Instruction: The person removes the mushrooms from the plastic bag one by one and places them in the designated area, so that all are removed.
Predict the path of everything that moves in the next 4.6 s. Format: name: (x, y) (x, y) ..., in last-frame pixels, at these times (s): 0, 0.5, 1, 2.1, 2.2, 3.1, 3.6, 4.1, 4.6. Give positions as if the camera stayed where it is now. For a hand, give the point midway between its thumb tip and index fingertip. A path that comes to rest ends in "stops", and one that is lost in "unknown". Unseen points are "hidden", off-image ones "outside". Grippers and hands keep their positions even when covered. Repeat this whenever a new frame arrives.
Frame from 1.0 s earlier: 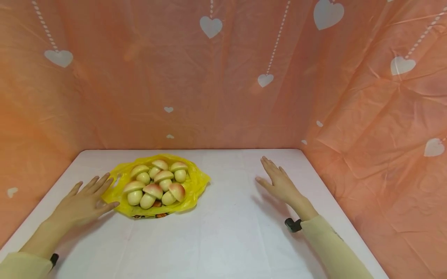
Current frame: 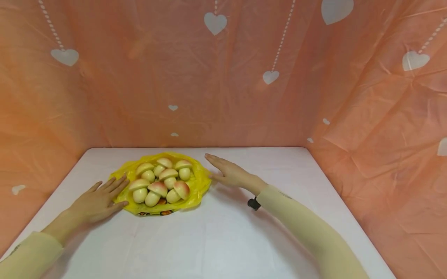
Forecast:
toy mushroom with pink cap: (184, 170) (184, 170) (184, 170) (182, 169) (182, 169) (184, 164) (191, 157) (204, 152) (218, 157)
right hand: (204, 166) (188, 167) (179, 169) (178, 169) (178, 169) (180, 163) (188, 157) (201, 154) (215, 158)

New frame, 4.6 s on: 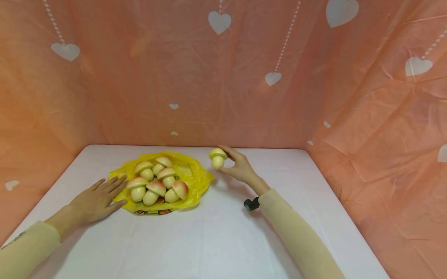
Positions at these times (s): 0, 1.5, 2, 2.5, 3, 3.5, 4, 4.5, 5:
toy mushroom with pink cap: (218, 157) (224, 169) stops
right hand: (215, 158) (220, 170) (220, 169) (219, 163) (213, 162) (200, 175) (183, 192) (176, 194) (172, 191)

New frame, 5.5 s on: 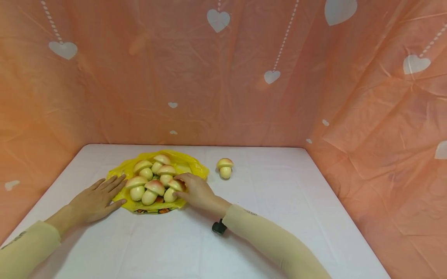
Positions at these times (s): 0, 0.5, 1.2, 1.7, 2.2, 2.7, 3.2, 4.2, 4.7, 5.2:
toy mushroom with pink cap: (174, 191) (175, 189) (186, 182) (203, 175) (221, 168) (235, 163) (242, 162) (244, 167) stops
right hand: (170, 187) (172, 184) (184, 177) (201, 169) (219, 162) (232, 158) (239, 157) (241, 162) stops

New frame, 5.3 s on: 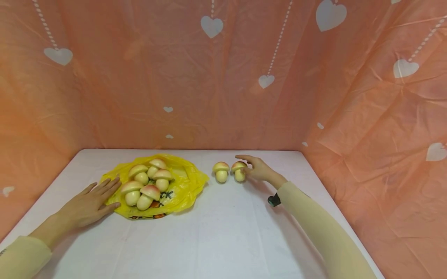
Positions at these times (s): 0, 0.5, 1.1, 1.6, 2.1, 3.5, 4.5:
right hand: (237, 164) (221, 156) (189, 165) (173, 173) (164, 179) (159, 179) (160, 172)

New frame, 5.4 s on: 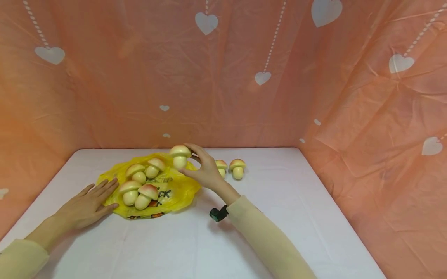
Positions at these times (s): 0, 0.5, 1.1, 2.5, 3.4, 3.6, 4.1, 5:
toy mushroom with pink cap: (180, 156) (201, 155) (230, 154) (258, 161) (254, 168) (254, 168) (254, 169) hidden
right hand: (178, 157) (200, 155) (229, 156) (256, 163) (252, 168) (252, 169) (251, 168) (229, 156)

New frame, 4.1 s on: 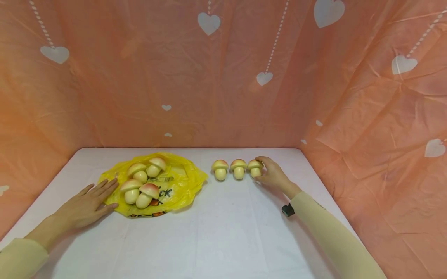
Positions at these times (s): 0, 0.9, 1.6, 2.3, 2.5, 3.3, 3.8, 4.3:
right hand: (252, 169) (230, 156) (192, 157) (165, 159) (159, 160) (152, 165) stops

